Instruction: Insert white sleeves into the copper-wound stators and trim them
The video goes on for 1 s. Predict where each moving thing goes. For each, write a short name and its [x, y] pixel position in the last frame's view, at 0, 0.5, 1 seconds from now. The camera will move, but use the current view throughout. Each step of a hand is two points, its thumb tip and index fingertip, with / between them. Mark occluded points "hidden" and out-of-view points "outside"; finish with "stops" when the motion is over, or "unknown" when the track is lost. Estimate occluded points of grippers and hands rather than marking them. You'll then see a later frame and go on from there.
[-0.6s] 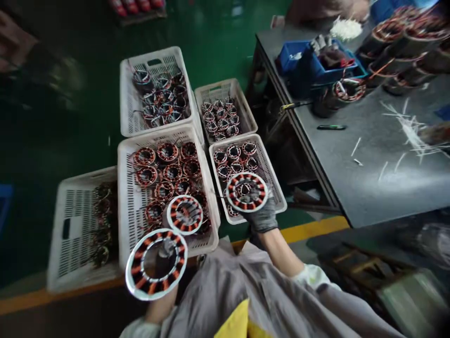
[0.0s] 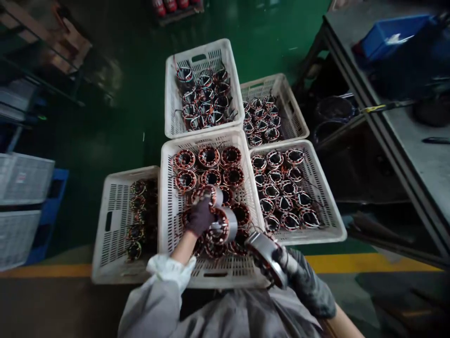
copper-wound stator: [223, 225] [236, 172] [235, 175]
copper-wound stator: [209, 197] [232, 148] [231, 153]
left hand: [220, 201]/[218, 205] [237, 165]/[235, 155] [162, 227]/[163, 224]

